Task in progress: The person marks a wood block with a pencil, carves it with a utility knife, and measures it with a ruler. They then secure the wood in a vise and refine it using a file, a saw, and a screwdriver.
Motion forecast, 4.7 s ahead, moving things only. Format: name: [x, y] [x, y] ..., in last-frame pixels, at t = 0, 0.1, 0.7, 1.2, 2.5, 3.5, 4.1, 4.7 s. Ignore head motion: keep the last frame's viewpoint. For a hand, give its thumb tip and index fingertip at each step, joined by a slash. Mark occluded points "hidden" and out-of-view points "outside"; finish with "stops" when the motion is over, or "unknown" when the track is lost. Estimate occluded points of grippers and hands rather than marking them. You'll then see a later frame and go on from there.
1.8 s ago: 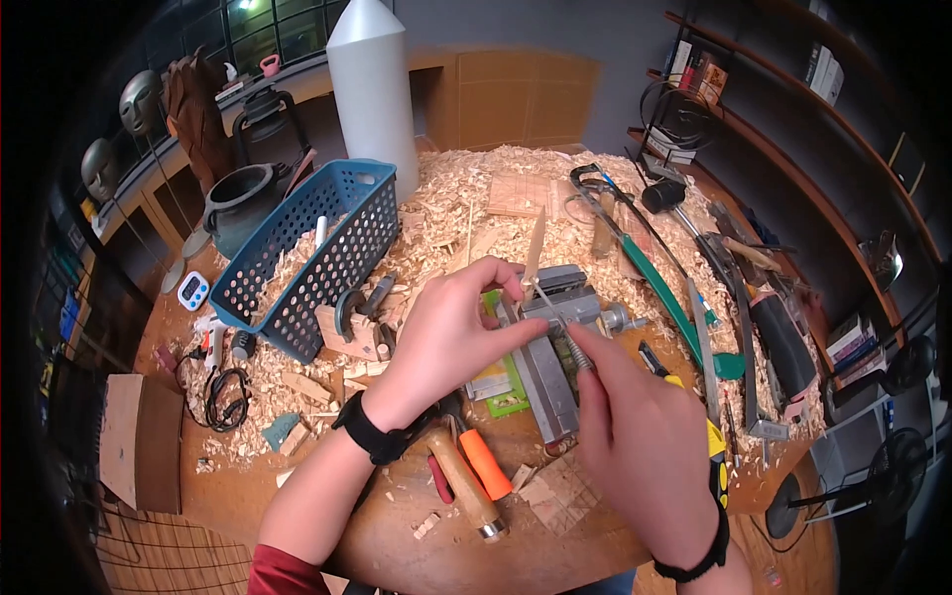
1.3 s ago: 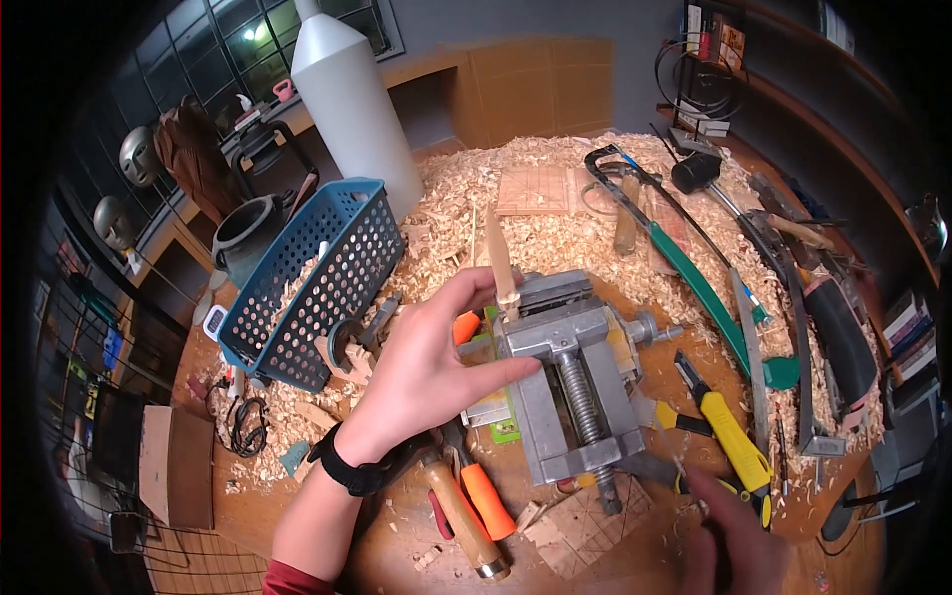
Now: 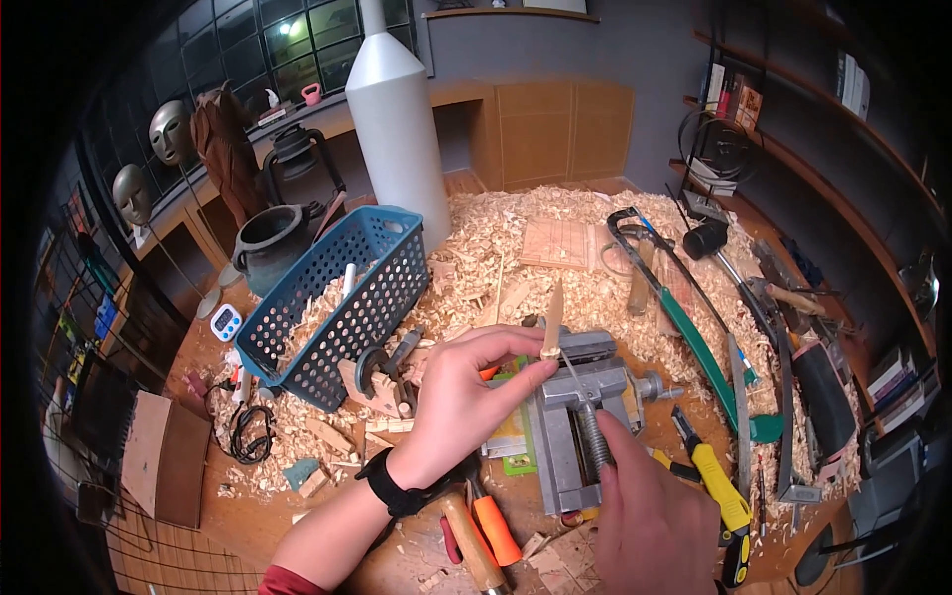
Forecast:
thin metal needle file: [580, 387] [577, 390] [561, 378] [563, 377] [556, 385] [560, 386] [546, 361] [539, 349]
small carved wooden piece: [553, 323] [557, 322] [559, 323] [563, 320] [579, 313] [573, 314] stops
right hand: [622, 479]/[613, 423] [618, 484]/[611, 429] [573, 457]/[574, 399] [587, 465]/[586, 411] [581, 471]/[575, 408] [583, 466]/[573, 409] [581, 453]/[573, 391] [572, 431]/[560, 366]

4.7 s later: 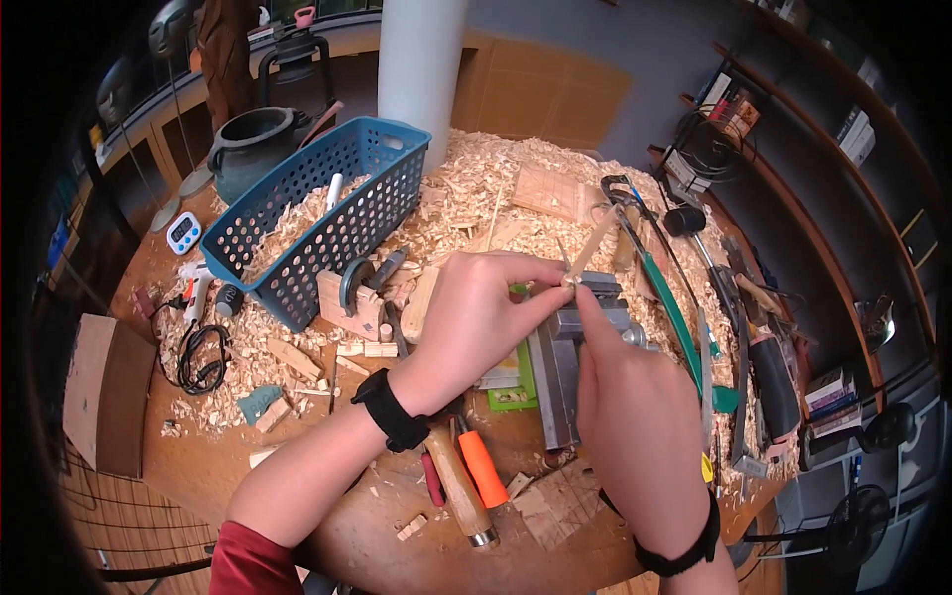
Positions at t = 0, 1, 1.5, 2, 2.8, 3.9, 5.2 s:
thin metal needle file: [571, 274] [581, 294] [586, 313] [586, 317] [580, 307] [587, 304] [613, 326]
small carved wooden piece: [589, 248] [589, 249] [588, 251] [593, 245] [596, 247] [578, 249] [564, 242]
right hand: [594, 358]/[589, 293] [601, 382]/[593, 311] [608, 406]/[602, 343] [613, 399]/[608, 338] [600, 385]/[601, 327] [602, 394]/[607, 326] [609, 438]/[621, 364]

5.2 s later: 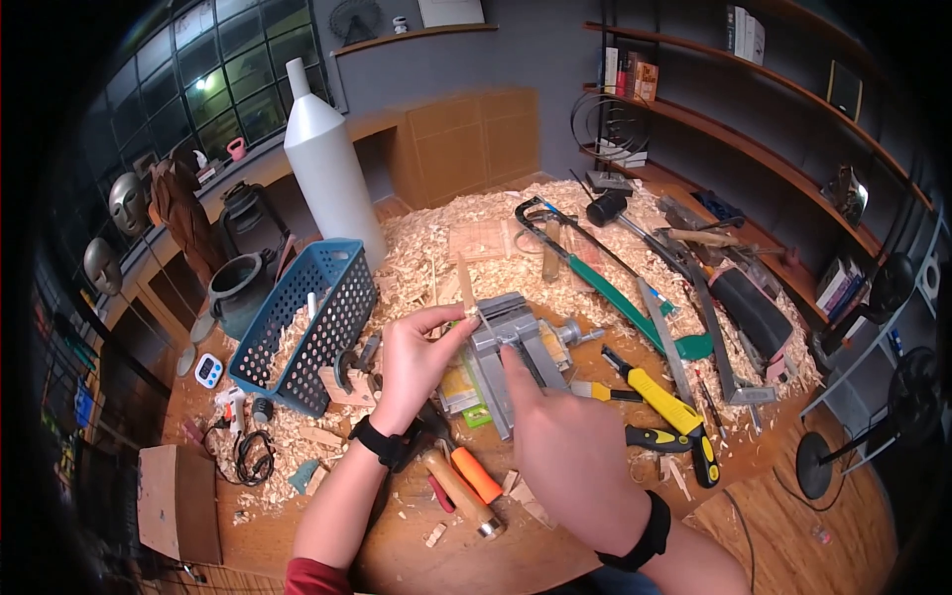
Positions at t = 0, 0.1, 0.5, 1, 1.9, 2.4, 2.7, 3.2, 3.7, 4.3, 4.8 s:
thin metal needle file: [494, 333] [492, 334] [487, 333] [475, 314] [476, 320] [479, 331] [478, 330] [474, 319] [481, 334] [477, 330] [471, 318]
right hand: [526, 414]/[514, 356] [527, 414]/[515, 358] [523, 409]/[509, 352] [500, 373]/[491, 318] [505, 384]/[491, 327] [511, 407]/[499, 347] [512, 404]/[497, 341] [502, 374]/[487, 322] [521, 411]/[505, 359] [513, 393]/[494, 338] [503, 379]/[483, 322]

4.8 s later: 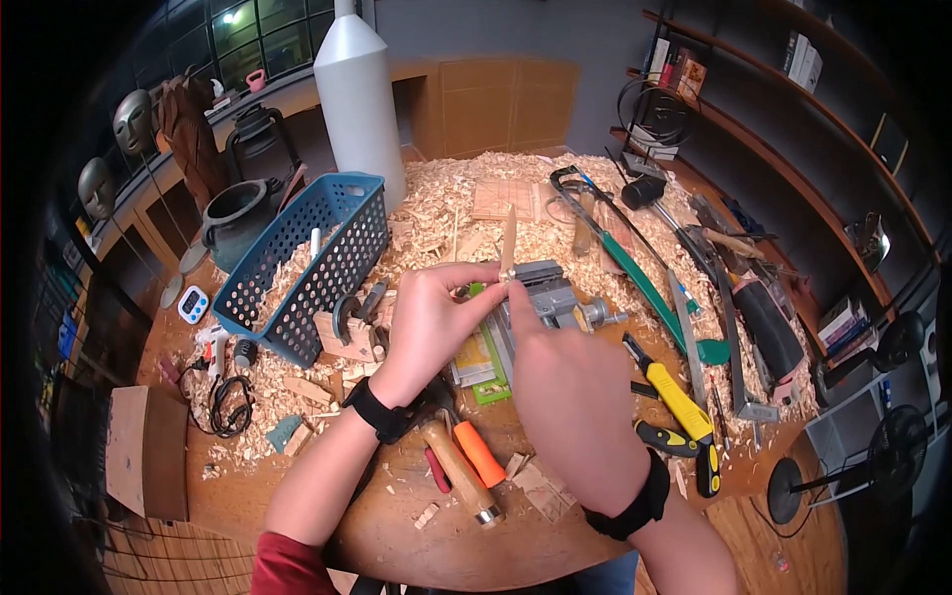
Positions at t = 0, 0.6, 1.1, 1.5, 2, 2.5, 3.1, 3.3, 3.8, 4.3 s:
thin metal needle file: [512, 280] [511, 276] [520, 303] [515, 294] [512, 282] [516, 292] [518, 301] [509, 283] [512, 291] [611, 366]
right hand: [536, 355]/[524, 287] [535, 344]/[527, 283] [557, 396]/[544, 333] [541, 379]/[531, 310] [535, 350]/[523, 276] [544, 370]/[529, 304] [553, 391]/[542, 337] [544, 362]/[530, 296] [545, 366]/[528, 308] [639, 469]/[643, 389]

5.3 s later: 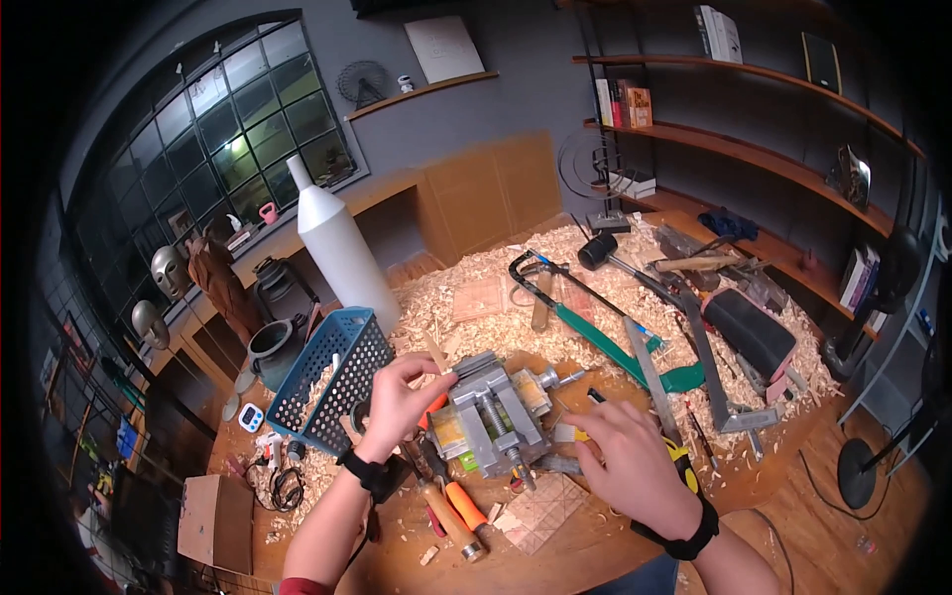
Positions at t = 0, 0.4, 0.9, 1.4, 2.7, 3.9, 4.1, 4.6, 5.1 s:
large flat file with black and yellow handle: [659, 399] [659, 399] [659, 399] [664, 405] [535, 421] [505, 444] [497, 420] [502, 432] [501, 445]
gray metal vise: [494, 414] [494, 414] [494, 414] [494, 414] [504, 390] stops
small carved wooden piece: [437, 357] [437, 357] [437, 357] [437, 357] [454, 386] [463, 390] stops
left hand: [447, 384]/[438, 371] [431, 381]/[417, 394] [429, 391]/[420, 345] [482, 430]/[439, 353] [474, 419]/[463, 353] [485, 425]/[447, 367] stops
right hand: [585, 445]/[578, 422] [589, 440]/[584, 421] [686, 410]/[681, 390] [679, 485]/[698, 446] [545, 508]/[526, 489] [500, 539]/[498, 513] [494, 506]/[504, 497] [497, 522]/[510, 503] [486, 543]/[505, 525]

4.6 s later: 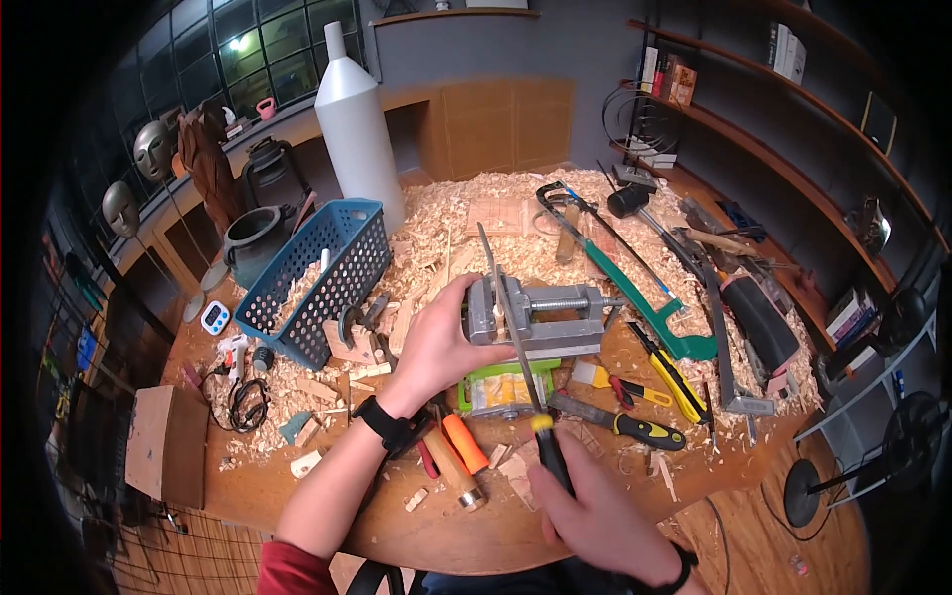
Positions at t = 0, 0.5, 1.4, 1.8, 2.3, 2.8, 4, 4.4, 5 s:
large flat file with black and yellow handle: [524, 364] [524, 378] [527, 337] [529, 349] [526, 335] [524, 333] [510, 335] [522, 340] [520, 370]
small carved wooden piece: [498, 308] [499, 310] [499, 315] [498, 316] [497, 315] [497, 314] [499, 304] [510, 296] [520, 286]
right hand: [530, 470]/[537, 448] [519, 497]/[533, 475] [544, 444]/[573, 392] [538, 460]/[575, 405] [537, 443]/[574, 387] [540, 436]/[568, 392] [507, 422]/[502, 414] [514, 419]/[503, 415] [488, 457]/[491, 442]

